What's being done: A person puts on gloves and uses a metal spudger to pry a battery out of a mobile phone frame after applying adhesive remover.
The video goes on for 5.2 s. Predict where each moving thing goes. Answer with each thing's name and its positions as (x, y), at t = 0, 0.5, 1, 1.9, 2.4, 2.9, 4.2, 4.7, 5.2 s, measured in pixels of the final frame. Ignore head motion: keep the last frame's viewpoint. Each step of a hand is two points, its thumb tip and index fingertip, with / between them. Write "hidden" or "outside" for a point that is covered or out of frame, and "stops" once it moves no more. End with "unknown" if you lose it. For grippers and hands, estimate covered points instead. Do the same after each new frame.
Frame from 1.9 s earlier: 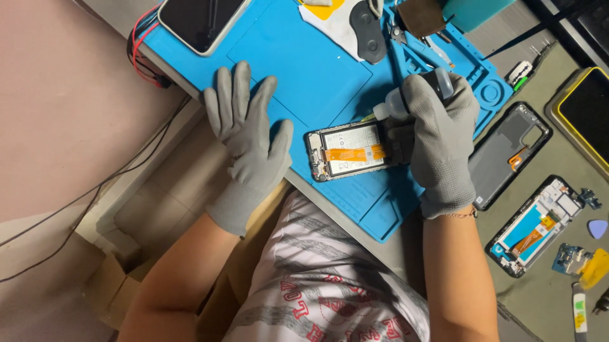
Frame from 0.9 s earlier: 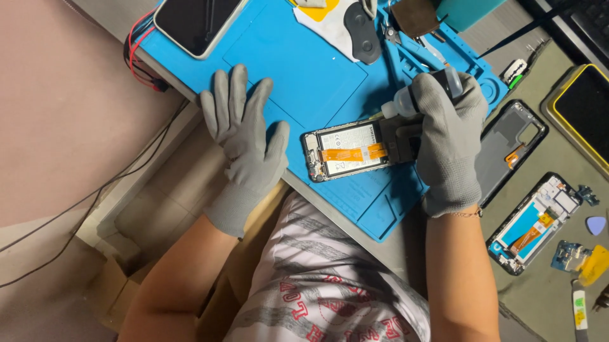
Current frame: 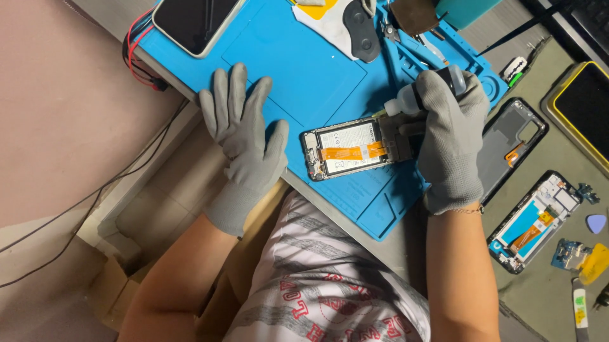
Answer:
clear squeeze bottle with dark liquid: (427, 91) (421, 92) (409, 95) (407, 94) (402, 94) (403, 95) (417, 93) (404, 95) (405, 96)
right hand: (426, 76)/(435, 79) (419, 77)/(430, 78) (405, 80)/(414, 84) (400, 84)/(414, 79) (395, 84)/(406, 82) (397, 84)/(407, 85) (412, 82)/(425, 77) (398, 84)/(406, 85) (400, 86)/(411, 86)

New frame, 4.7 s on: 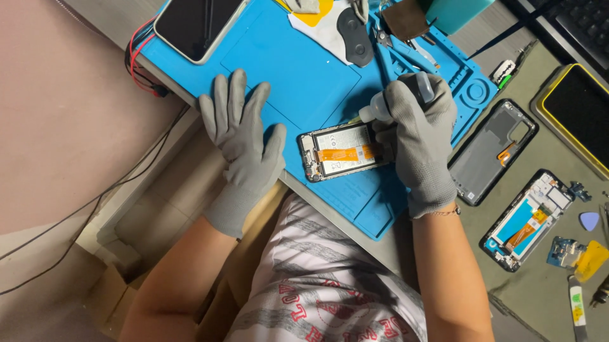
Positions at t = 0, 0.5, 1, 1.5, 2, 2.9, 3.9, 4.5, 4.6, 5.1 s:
clear squeeze bottle with dark liquid: (399, 98) (400, 99) (421, 95) (409, 99) (319, 97) (291, 55) (298, 55) stops
flat metal spudger with green and yellow label: (576, 305) (576, 305) (576, 305) (576, 305) (576, 305) (576, 305) (576, 305) (576, 305) (576, 305) (585, 296)
left hand: (280, 121)/(267, 85) (278, 123)/(267, 86) (278, 123)/(268, 86) (330, 160)/(304, 93) (344, 92)/(328, 64) (297, 47)/(260, 30) (333, 190)/(309, 116) (342, 179)/(322, 133) (350, 184)/(326, 132) (345, 177)/(326, 127)
right hand: (393, 87)/(401, 89) (395, 90)/(405, 89) (419, 83)/(427, 84) (435, 76)/(392, 104) (402, 131)/(369, 132) outside/(606, 292) outside/(595, 307) outside outside (592, 314)/(593, 325)

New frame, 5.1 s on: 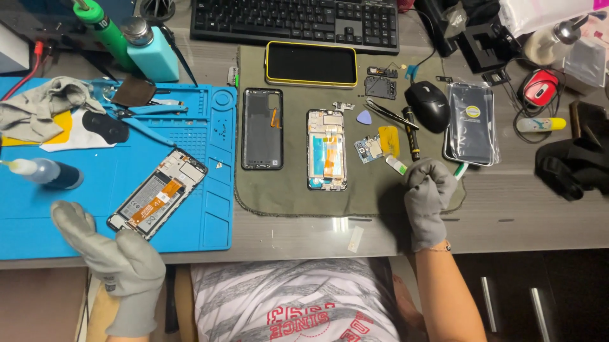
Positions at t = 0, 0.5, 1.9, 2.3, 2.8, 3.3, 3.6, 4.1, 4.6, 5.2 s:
flat metal spudger with green and yellow label: (405, 171) (406, 175) (343, 177) (313, 181) (295, 226) (287, 195) (301, 194) (306, 197) (295, 191) (238, 179)
left hand: (118, 233)/(60, 213) (119, 237)/(60, 216) (306, 221)/(308, 212) (271, 213)/(271, 204) (256, 218)/(272, 218) (232, 201)/(239, 203) (275, 228)/(278, 225) (284, 235)/(289, 233) (282, 242)/(282, 243) (159, 251)/(100, 214)
right hand: (416, 179)/(417, 186) (401, 181)/(409, 169) (338, 196)/(335, 195) (351, 185)/(385, 152) (287, 231)/(287, 244) (312, 212)/(304, 213) (329, 172)/(326, 150) (337, 171)/(339, 159) (284, 214)/(278, 179) (213, 180)/(211, 176)

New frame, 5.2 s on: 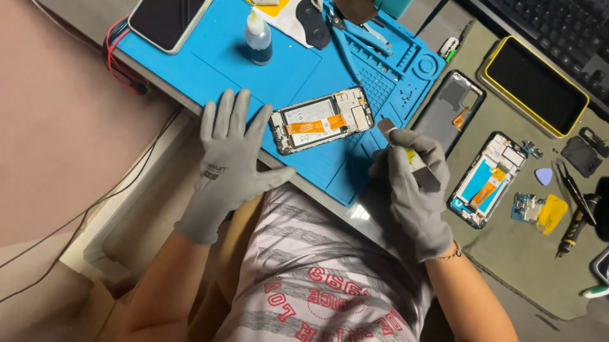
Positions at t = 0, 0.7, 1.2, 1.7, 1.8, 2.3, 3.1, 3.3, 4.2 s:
phone frame with battery: (322, 121) (323, 123) (331, 122) (337, 120) (340, 121) (339, 116) (334, 116) (331, 114) (325, 104)
flat metal spudger with green and yellow label: (411, 156) (399, 131) (409, 109) (423, 123) (421, 119) (403, 103) (410, 87) (405, 81) (384, 102)
left hand: (294, 167)/(269, 102) (298, 164)/(275, 124) (307, 160)/(287, 135) (319, 159)/(295, 136) (329, 162)/(300, 142) (329, 168)/(303, 138) (312, 158)/(306, 140) (312, 158)/(306, 140) (318, 160)/(310, 136)
right hand: (399, 144)/(399, 138) (400, 123)/(391, 112) (404, 106)/(403, 91) (407, 107)/(400, 106) (408, 101)/(396, 104) (387, 87)/(374, 106) (378, 112)/(391, 95) (368, 106)/(391, 83) (376, 88)/(363, 98)

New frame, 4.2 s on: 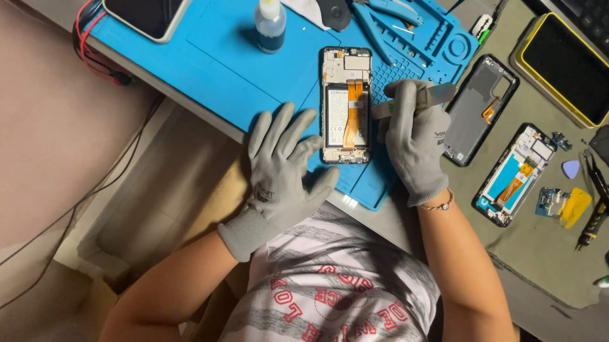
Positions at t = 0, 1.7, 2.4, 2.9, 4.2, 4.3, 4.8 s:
phone frame with battery: (345, 105) (343, 108) (343, 108) (343, 108) (345, 112) (345, 110) (357, 113)
flat metal spudger with green and yellow label: (414, 101) (415, 102) (358, 101) (362, 86) (409, 111) (400, 110) (430, 95)
left hand: (339, 171)/(326, 140) (339, 164)/(309, 111) (338, 142)/(330, 105) (341, 175)/(309, 101) (349, 185)/(322, 137) (343, 184)/(328, 148) (379, 210)/(351, 153)
right hand: (404, 85)/(388, 96) (402, 91)/(387, 98) (348, 114)/(351, 106) (343, 91)/(344, 85) (407, 102)/(387, 108) (400, 105)/(376, 114) (427, 105)/(407, 96)

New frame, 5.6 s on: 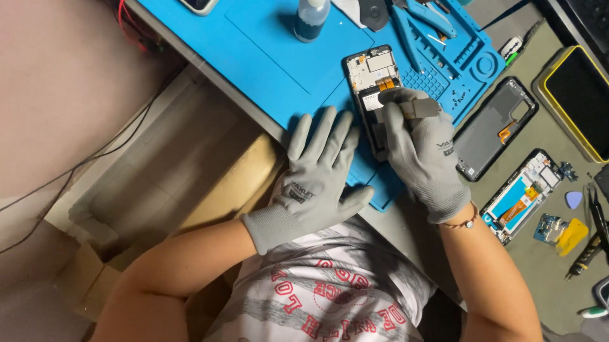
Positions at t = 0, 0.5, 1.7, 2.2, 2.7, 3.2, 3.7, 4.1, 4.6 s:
phone frame with battery: (379, 104) (379, 104) (379, 104) (379, 104) (387, 102) (391, 104) (391, 113) (394, 129) (398, 130)
flat metal spudger with green and yellow label: (407, 110) (397, 120) (395, 95) (469, 130) (481, 151) (485, 151) (503, 142) (539, 128) (502, 125)
left hand: (373, 194)/(359, 130) (374, 189)/(352, 131) (374, 187)/(355, 134) (366, 162)/(350, 103) (389, 84)/(369, 34) (388, 80)/(368, 31) (377, 102)/(357, 54) (366, 138)/(340, 82) (376, 138)/(356, 93)
right hand: (391, 100)/(381, 95) (377, 112)/(374, 110) (381, 89)/(373, 84) (457, 129)/(449, 114) (488, 145)/(474, 137) (492, 142)/(474, 133) (507, 133)/(494, 123) (540, 119)/(518, 108) (494, 118)/(472, 104)

